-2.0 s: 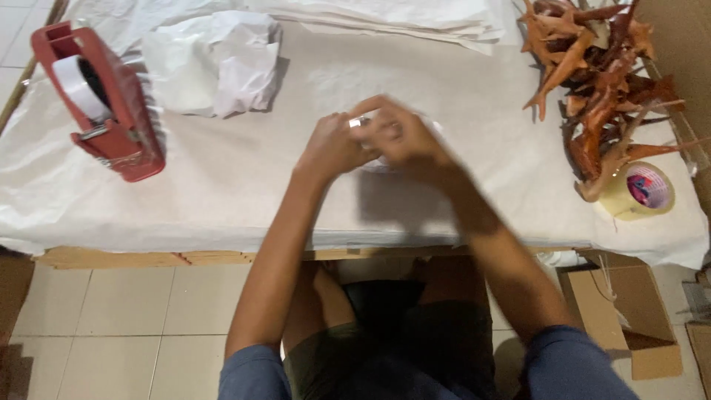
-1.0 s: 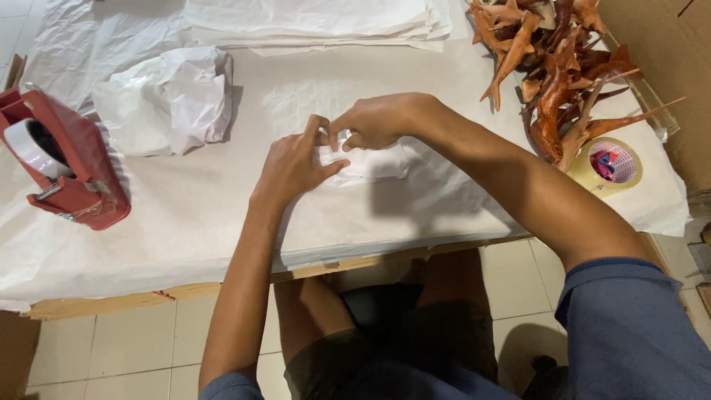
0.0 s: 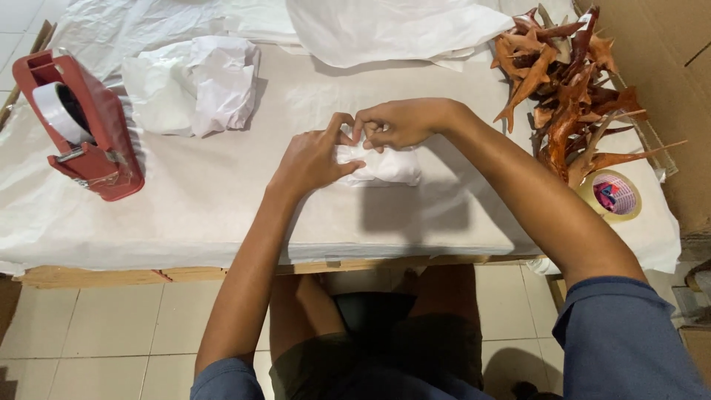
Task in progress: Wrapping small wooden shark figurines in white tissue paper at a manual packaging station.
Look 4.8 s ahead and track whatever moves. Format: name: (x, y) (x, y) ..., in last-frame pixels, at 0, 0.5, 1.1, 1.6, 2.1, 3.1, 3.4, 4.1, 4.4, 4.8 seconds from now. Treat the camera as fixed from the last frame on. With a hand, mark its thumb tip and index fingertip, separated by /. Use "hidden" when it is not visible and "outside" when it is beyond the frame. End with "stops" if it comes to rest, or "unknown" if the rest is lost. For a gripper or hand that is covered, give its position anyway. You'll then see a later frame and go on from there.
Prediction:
strip of clear tape: (358, 138) (358, 143) (364, 136) (363, 129) (365, 125) (362, 133) (358, 138) (359, 140) (360, 142) (363, 151)
left hand: (358, 166)/(352, 126) (356, 164)/(350, 141) (366, 162)/(355, 141) (369, 169)/(361, 136) (368, 168)/(365, 134) (365, 166)/(358, 145) (364, 168)/(353, 141) (362, 169)/(355, 153) stops
right hand: (369, 147)/(363, 143) (367, 143)/(362, 145) (363, 130)/(352, 129) (366, 122)/(355, 109) (368, 113)/(362, 105) (361, 145)/(356, 142) (360, 151)/(355, 142) (365, 157)/(365, 135) (362, 157)/(364, 123) (356, 156)/(366, 132)

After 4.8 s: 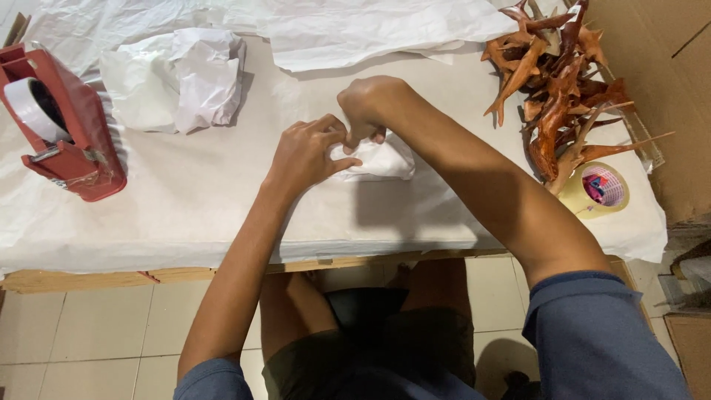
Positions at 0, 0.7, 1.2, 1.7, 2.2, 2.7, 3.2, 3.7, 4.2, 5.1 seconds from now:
white tissue-wrapped bundle: (370, 158) (359, 148) (363, 150) (353, 150) (341, 148) (278, 101) (250, 78) (226, 69) (243, 78) (238, 80)
white tissue paper sheet: (383, 26) (383, 26) (383, 26) (383, 26) (383, 26) (383, 26) (383, 26) (383, 26) (383, 26) outside
left hand: (356, 160)/(346, 149) (355, 161)/(347, 148) (359, 160)/(350, 147) (342, 147)/(344, 138) (323, 144)/(330, 134) (254, 77)/(259, 68) (225, 106)/(213, 89) (202, 105)/(184, 84) (232, 81)/(222, 58) (345, 68)/(352, 47)
right hand: (347, 151)/(357, 127) (366, 159)/(354, 149) (376, 165)/(362, 149) (383, 161)/(364, 153) (362, 186)/(343, 150) (277, 161)/(274, 100) (239, 132)/(242, 75) (213, 124)/(209, 67) (239, 123)/(240, 63) (416, 193)/(407, 164)

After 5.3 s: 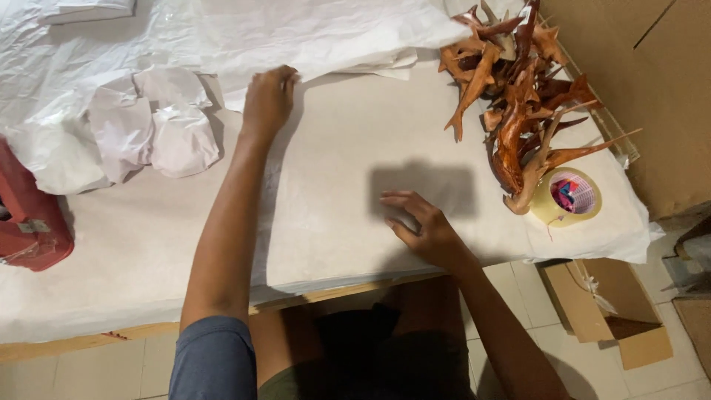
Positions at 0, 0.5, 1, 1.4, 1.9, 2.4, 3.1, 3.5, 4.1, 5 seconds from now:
white tissue paper sheet: (328, 31) (323, 36) (343, 170) (316, 183) (322, 185) (315, 181) stops
wooden hammerhead shark figurine: (477, 83) (477, 83) (477, 83) (477, 83) (477, 83) (477, 83) (478, 70) (354, 136) (319, 182) (334, 172)
left hand: (292, 76)/(297, 73) (288, 90)/(293, 93) (278, 277)/(295, 263) (251, 298)/(278, 275) (343, 266)/(347, 222) (342, 264)/(345, 221) (336, 262)/(335, 223) (325, 249)/(324, 230) (288, 203)/(297, 181) (305, 195)/(307, 165)
right hand: (390, 223)/(380, 204) (414, 200)/(427, 171) (447, 223)/(455, 212) (446, 264)/(423, 231) (514, 193)/(521, 168) (510, 176)/(521, 152) (472, 96)/(470, 99) (420, 142)/(407, 156) (368, 172)/(364, 173) (390, 168)/(378, 163)

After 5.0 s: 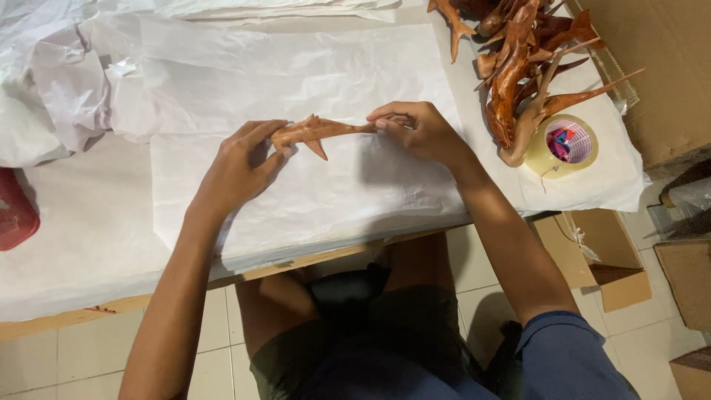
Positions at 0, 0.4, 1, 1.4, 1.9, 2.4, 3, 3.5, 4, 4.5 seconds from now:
left hand: (289, 156)/(289, 123) (278, 147)/(277, 120) (282, 153)/(286, 140) (284, 156)/(287, 138) (287, 154)/(288, 138) (292, 142)/(296, 131) (286, 147)/(288, 133) (324, 251)/(327, 217) (311, 235)/(317, 223) (301, 197)/(307, 185)
right hand: (380, 123)/(366, 118) (376, 124)/(364, 122) (373, 139)/(362, 126) (382, 139)/(375, 104) (380, 141)/(369, 117) (382, 167)/(383, 109) (387, 176)/(387, 120) (383, 230)/(372, 211) (360, 164)/(349, 148) (338, 137)/(327, 132)

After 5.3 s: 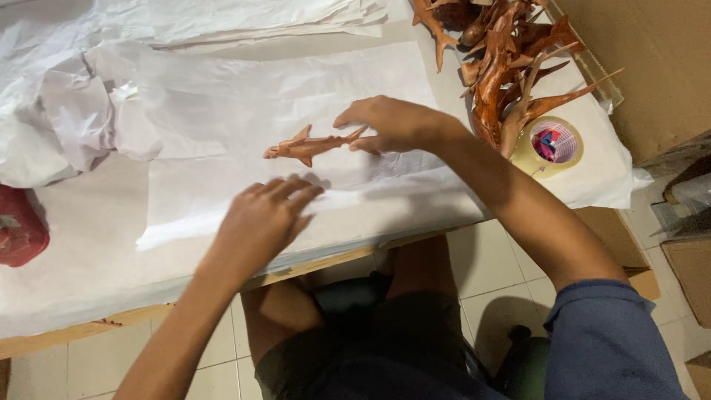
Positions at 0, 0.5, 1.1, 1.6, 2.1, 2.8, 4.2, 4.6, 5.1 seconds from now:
white tissue paper sheet: (291, 142) (292, 143) (297, 124) (293, 118) (296, 139) (288, 142) (282, 135) (282, 135) (293, 119)
wooden hammerhead shark figurine: (311, 147) (306, 147) hidden hidden (308, 147) (293, 141) (303, 148) (308, 149) hidden
left hand: (308, 213)/(318, 195) (316, 216)/(321, 209) (303, 119)/(299, 117) (306, 104)/(299, 104) (303, 221)/(308, 211) (306, 223)/(306, 224) (296, 197)/(293, 201) (292, 172)/(295, 167) (279, 117)/(285, 120)
right hand: (353, 144)/(339, 131) (338, 147)/(329, 136) (339, 168)/(328, 155) (328, 163)/(314, 142) (337, 135)/(325, 118) (315, 148)/(315, 143) (352, 144)/(345, 138) (355, 148)/(347, 144) (382, 106)/(383, 111)

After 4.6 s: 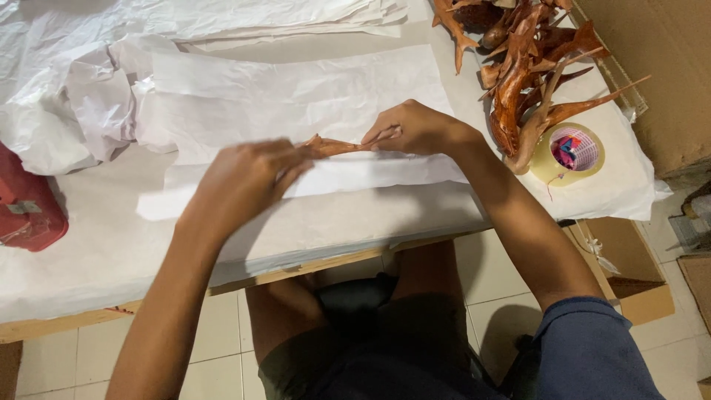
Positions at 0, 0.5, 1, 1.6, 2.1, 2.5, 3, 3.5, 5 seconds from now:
white tissue paper sheet: (302, 131) (312, 116) (309, 112) (307, 118) (300, 119) (313, 123) (319, 135) (320, 137) (306, 136)
left hand: (310, 168)/(313, 164) (299, 113)/(304, 117) (294, 113)/(297, 109) (301, 128)/(302, 128) (303, 127)/(304, 120) (305, 125)/(307, 122) (324, 125)/(324, 127) (308, 133)/(327, 128) (301, 121)/(311, 117)
right hand: (372, 147)/(364, 143) (403, 106)/(403, 111) (399, 96)/(401, 101) (375, 130)/(377, 122) (385, 128)/(389, 116) (385, 108)/(385, 104) (402, 112)/(403, 110) (355, 138)/(348, 118) (332, 193)/(295, 159)

